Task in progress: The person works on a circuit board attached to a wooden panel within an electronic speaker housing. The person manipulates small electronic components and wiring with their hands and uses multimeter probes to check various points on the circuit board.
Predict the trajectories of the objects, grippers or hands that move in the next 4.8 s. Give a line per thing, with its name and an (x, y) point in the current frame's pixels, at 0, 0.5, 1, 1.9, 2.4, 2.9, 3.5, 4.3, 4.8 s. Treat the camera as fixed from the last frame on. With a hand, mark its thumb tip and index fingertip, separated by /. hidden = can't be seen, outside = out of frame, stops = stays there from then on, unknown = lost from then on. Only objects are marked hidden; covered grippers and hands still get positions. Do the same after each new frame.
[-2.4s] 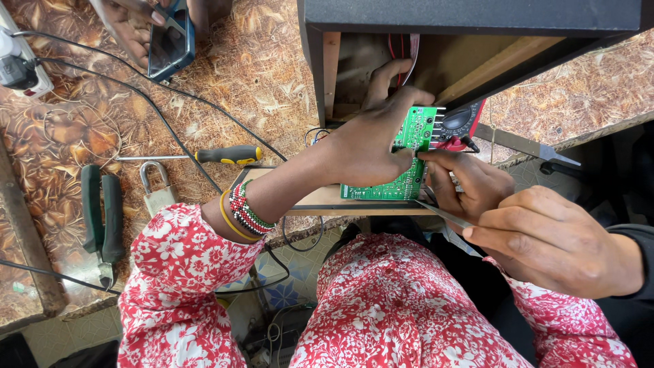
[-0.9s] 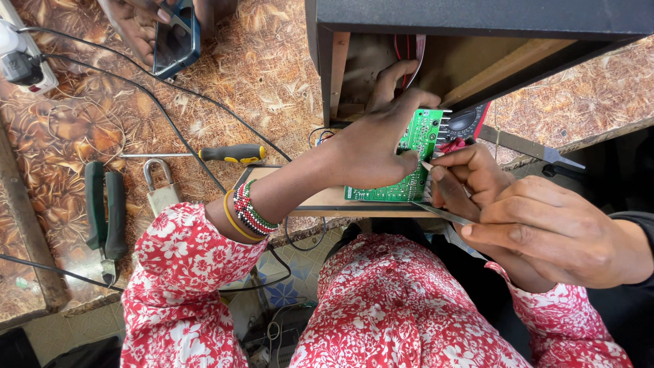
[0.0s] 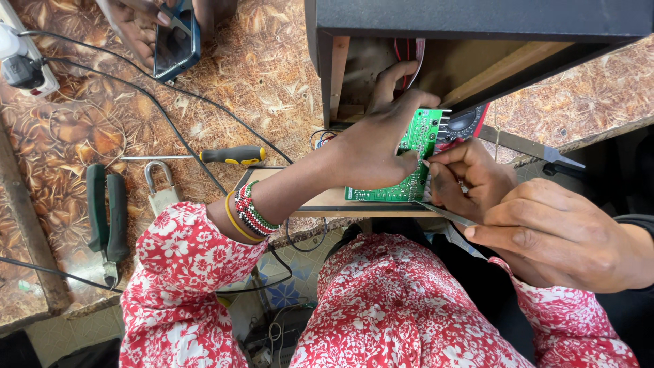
small thin metal tool: (426, 163) (430, 160) (434, 157) (423, 161) (423, 158) (431, 157) (440, 156) hidden hidden
right hand: (493, 255)/(471, 233) (433, 164)/(433, 164) (442, 167)/(436, 156) (432, 169)/(434, 163) (430, 165)/(433, 164) (431, 165)/(432, 162) (449, 163)/(446, 157) (454, 173)/(443, 162) (453, 173)/(447, 166)

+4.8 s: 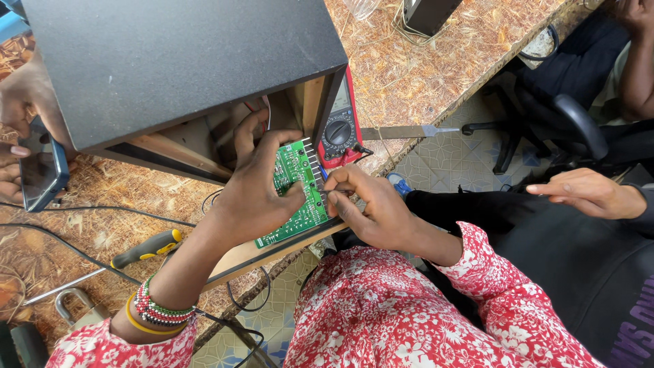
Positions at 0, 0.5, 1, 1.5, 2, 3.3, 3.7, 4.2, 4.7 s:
green circuit board on wooden panel: (300, 197) (302, 193) (298, 190) (294, 190) (297, 190) (292, 196) (296, 190) stops
left hand: (295, 186)/(297, 141) (294, 187)/(296, 140) (294, 187)/(291, 143) (293, 188)/(289, 143) (293, 188)/(290, 143) (201, 303)/(194, 269) (265, 286)/(258, 261) (319, 222)/(278, 179) (311, 222)/(275, 182)
right hand: (332, 196)/(328, 191) (327, 192)/(327, 187) (325, 194)/(327, 190) (326, 193)/(327, 187) (325, 193)/(323, 187) (330, 192)/(338, 184) (333, 187)/(339, 179) (335, 187)/(330, 179) (339, 193)/(335, 182)

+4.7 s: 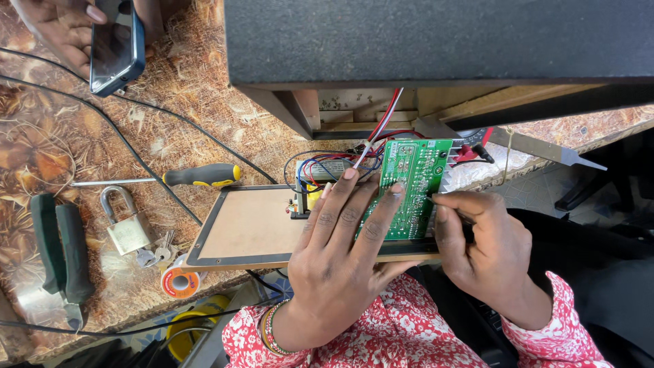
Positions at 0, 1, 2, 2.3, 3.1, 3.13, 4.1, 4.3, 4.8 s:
small thin metal tool: (430, 197) (430, 199) (446, 199) (442, 198) (430, 196) (430, 196) (425, 197) hidden hidden
left hand: (428, 260)/(395, 185) (429, 255)/(382, 182) (430, 253)/(382, 175) (433, 251)/(384, 173) (434, 253)/(385, 173) (434, 253)/(384, 173) (429, 265)/(385, 178) stops
right hand: (447, 212)/(445, 195) (447, 212)/(445, 196) (459, 209)/(456, 197) (454, 204)/(445, 196) (440, 213)/(442, 202) (441, 213)/(442, 202) (425, 219)/(433, 198) (446, 225)/(444, 208) (458, 205)/(455, 194)

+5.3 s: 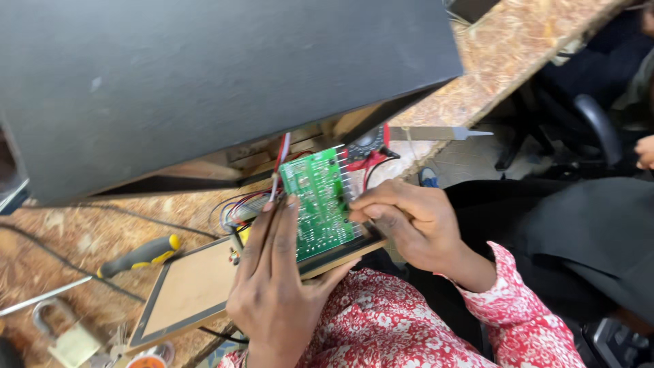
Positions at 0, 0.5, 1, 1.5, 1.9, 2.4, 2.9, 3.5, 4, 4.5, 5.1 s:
left hand: (361, 252)/(292, 204) (361, 252)/(291, 203) (356, 255)/(289, 204) (345, 254)/(287, 203) (348, 249)/(286, 203) (345, 249)/(287, 204) (345, 246)/(287, 204) stops
right hand: (369, 212)/(352, 208) (371, 210)/(348, 206) (357, 206)/(345, 199) (359, 207)/(353, 197) (355, 203)/(344, 197) (354, 203)/(344, 196) (356, 201)/(346, 197) (354, 200)/(344, 196) stops

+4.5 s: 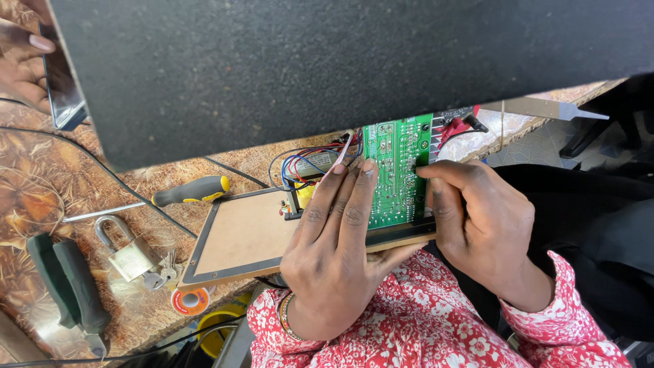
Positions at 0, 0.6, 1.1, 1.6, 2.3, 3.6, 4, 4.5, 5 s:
left hand: (429, 231)/(367, 167) (426, 233)/(365, 171) (427, 237)/(365, 172) (426, 237)/(364, 174) (427, 238)/(364, 175) (426, 247)/(365, 180) stops

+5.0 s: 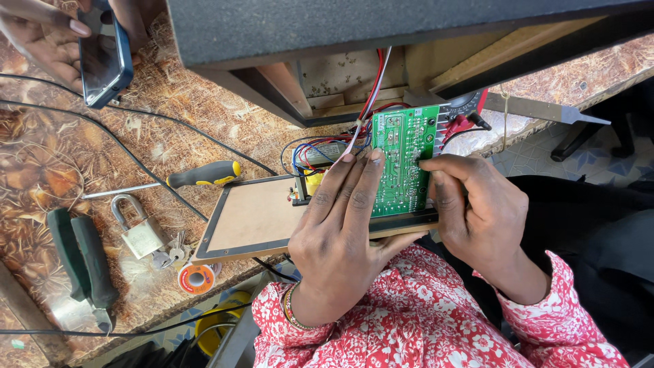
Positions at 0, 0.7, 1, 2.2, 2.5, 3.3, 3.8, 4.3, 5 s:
left hand: (430, 225)/(375, 158) (429, 227)/(374, 159) (430, 227)/(376, 159) (433, 228)/(376, 158) (436, 226)/(375, 153) (444, 224)/(382, 143) (446, 224)/(381, 140) (445, 226)/(383, 142) (449, 216)/(387, 139)
right hand: (442, 170)/(428, 162) (443, 172)/(430, 163) (443, 171)/(429, 162) (445, 173)/(432, 162) (443, 168)/(429, 158) (458, 181)/(444, 161) (474, 163)/(455, 150) (454, 163)/(438, 152) (456, 158)/(438, 148)

